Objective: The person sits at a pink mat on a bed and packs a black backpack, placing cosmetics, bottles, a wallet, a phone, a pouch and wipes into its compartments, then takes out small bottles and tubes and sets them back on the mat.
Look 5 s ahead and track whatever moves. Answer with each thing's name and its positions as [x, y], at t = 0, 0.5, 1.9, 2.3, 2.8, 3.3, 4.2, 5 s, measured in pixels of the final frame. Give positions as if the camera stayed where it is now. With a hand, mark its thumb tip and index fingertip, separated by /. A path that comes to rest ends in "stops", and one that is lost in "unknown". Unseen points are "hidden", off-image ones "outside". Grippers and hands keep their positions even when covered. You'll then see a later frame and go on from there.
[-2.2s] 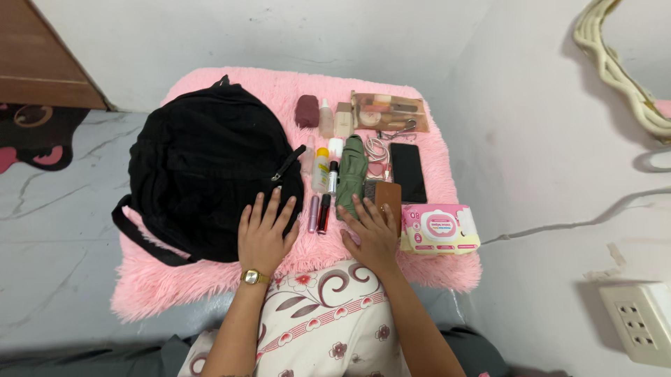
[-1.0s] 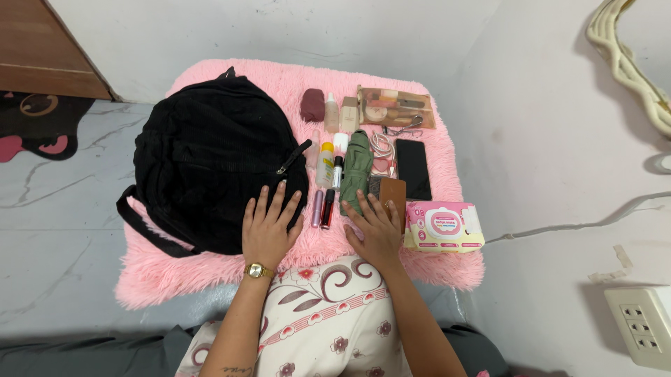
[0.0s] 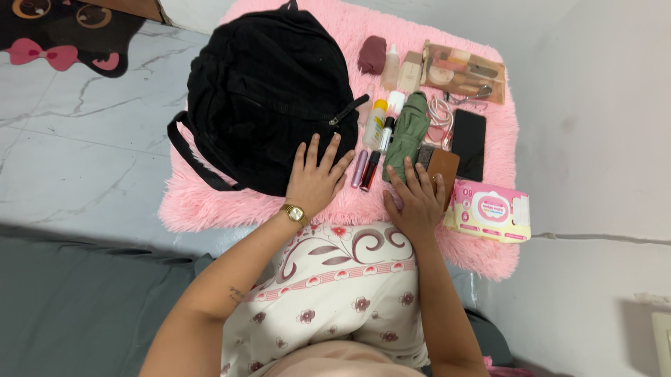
clear bottle with yellow cap: [375, 123] [375, 123] [375, 123] [375, 123] [375, 123] [375, 123] [375, 123] [375, 96]
left hand: [345, 175]/[353, 149] [348, 131]/[331, 109] [311, 114]/[303, 98] [305, 116]/[299, 110] [204, 75]/[199, 74] [282, 130]/[281, 96] [275, 174]/[280, 163] [274, 178]/[277, 166]
right hand: [387, 190]/[390, 168] [388, 191]/[390, 167] [315, 123]/[319, 102] [319, 128]/[325, 123] [332, 117]/[336, 113] [331, 126]/[321, 112] [344, 101]/[340, 97] [383, 80]/[391, 60]

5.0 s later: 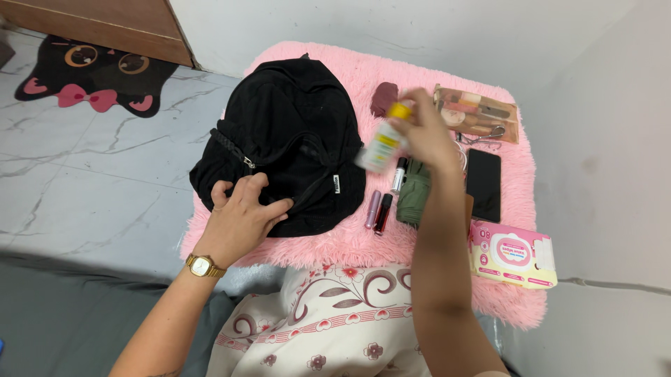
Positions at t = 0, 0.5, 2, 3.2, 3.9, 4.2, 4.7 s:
clear bottle with yellow cap: [385, 138] [275, 181] [250, 173] stops
small pink spray bottle: [377, 145] [377, 145] [308, 134] [266, 172] stops
lilac cosmetic tube: [372, 209] [372, 209] [372, 209] [372, 209] [356, 178] [317, 164] [280, 181]
left hand: [283, 219]/[287, 207] [283, 217]/[286, 210] [257, 205]/[279, 196] [269, 204]/[277, 195] [280, 210]/[285, 203] stops
right hand: [393, 124]/[400, 104] [276, 183]/[276, 162] [300, 133]/[331, 100] [384, 168]/[392, 171] [361, 186]/[362, 162] [326, 164]/[332, 140] [284, 181]/[283, 170]

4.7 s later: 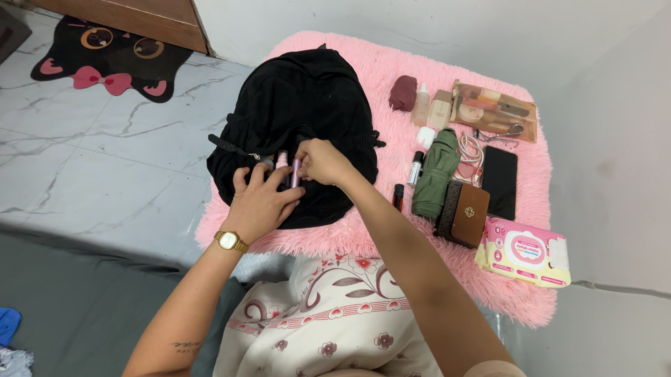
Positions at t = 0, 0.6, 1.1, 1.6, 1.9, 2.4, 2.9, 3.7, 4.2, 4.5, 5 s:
dark red lip tint with black cap: [397, 198] [397, 198] [371, 168] [304, 165] stops
slim clear bottle with black cap: [415, 169] [415, 169] [415, 169] [415, 169] [415, 169] [415, 169] [370, 168] [315, 168] [314, 177] [315, 180] [310, 182]
left hand: [295, 203]/[300, 194] [297, 199]/[298, 188] [297, 199]/[299, 189] [295, 198]/[303, 190] [296, 199]/[305, 190] [292, 198]/[301, 189] [292, 198]/[303, 186] [294, 199]/[310, 190] [294, 199]/[308, 188] [287, 201]/[309, 182] [290, 201]/[313, 189]
right hand: [297, 172]/[296, 161] [394, 177]/[403, 174] [378, 165]/[379, 140] [303, 159]/[307, 142] [304, 159]/[298, 147] [300, 174]/[300, 161] [406, 155]/[407, 155] [308, 161]/[303, 137] [311, 172]/[312, 155] [315, 180]/[322, 171] [402, 118]/[399, 114]

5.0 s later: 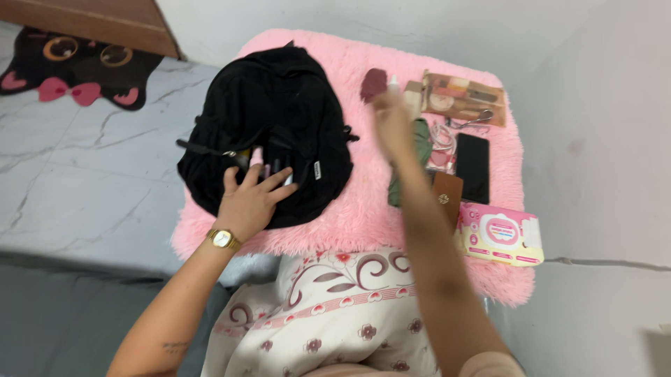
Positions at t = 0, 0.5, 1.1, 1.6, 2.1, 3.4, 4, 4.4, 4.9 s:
black backpack: [268, 135] [269, 136] [269, 134] [269, 135] [269, 135] [269, 134] [268, 135] [268, 137] [281, 147]
small white case: hidden hidden [387, 132] [292, 155] [301, 171] [288, 175] hidden hidden hidden
left hand: [271, 197]/[293, 184] [273, 197]/[298, 187] [275, 196]/[300, 185] [276, 196]/[300, 186] [275, 196]/[299, 185] [229, 158]/[231, 128] [213, 147]/[212, 140] [192, 113]/[173, 92] [249, 88]/[257, 74]
right hand: [377, 106]/[374, 102] [392, 127]/[402, 112] [386, 142]/[392, 118] [294, 157]/[284, 141] [308, 168]/[299, 161] [237, 139]/[236, 139] [326, 152]/[330, 145] [327, 101]/[341, 88] [323, 168]/[346, 152]

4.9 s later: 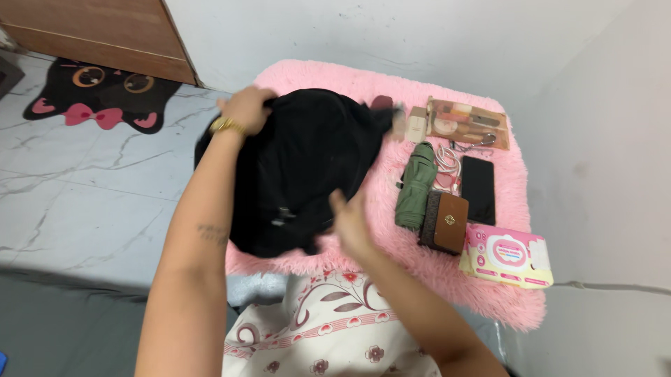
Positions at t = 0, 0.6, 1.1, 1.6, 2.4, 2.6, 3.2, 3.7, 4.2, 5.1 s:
black backpack: [294, 168] [301, 169] [302, 168] [303, 168] [303, 173] [300, 169] [303, 176] [286, 176] [291, 178] [302, 181]
left hand: [266, 112]/[273, 100] [315, 153]/[320, 135] [308, 243]/[301, 229] [301, 235]/[297, 229] [323, 213]/[342, 188] [339, 181]/[336, 165] [250, 162]/[244, 170] [214, 155]/[184, 160] [240, 149]/[209, 125] [281, 171]/[251, 148]
right hand: [333, 187]/[355, 173] [301, 247]/[309, 223] [335, 235]/[338, 230] [361, 204]/[362, 202] [371, 137]/[371, 135] [356, 132]/[354, 131] [277, 104]/[270, 92] [357, 163]/[334, 135] [365, 155]/[341, 129] [300, 193]/[301, 171]

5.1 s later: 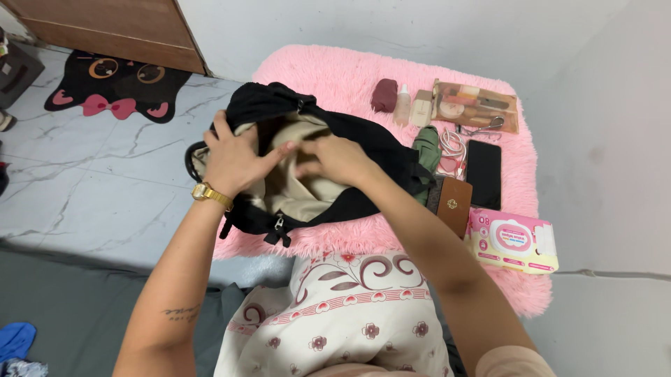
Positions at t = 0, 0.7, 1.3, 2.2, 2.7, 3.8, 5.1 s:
small maroon pouch: [384, 95] [381, 83] [379, 74] [297, 144] hidden [309, 131] [309, 131]
coiled pale pink charging cable: [452, 147] [452, 147] [452, 147] [452, 147] [452, 147] [452, 147] [469, 127]
left hand: [284, 152]/[255, 131] [280, 162]/[259, 138] [288, 166]/[262, 136] [280, 161]/[260, 126] [282, 161]/[260, 128] [294, 166]/[266, 134] [294, 167]/[270, 135]
right hand: [303, 174]/[305, 153] [373, 77]/[361, 65] [370, 92]/[369, 73] [306, 150]/[292, 145] [293, 145]/[283, 126] [410, 155]/[417, 144] [474, 133]/[477, 132]

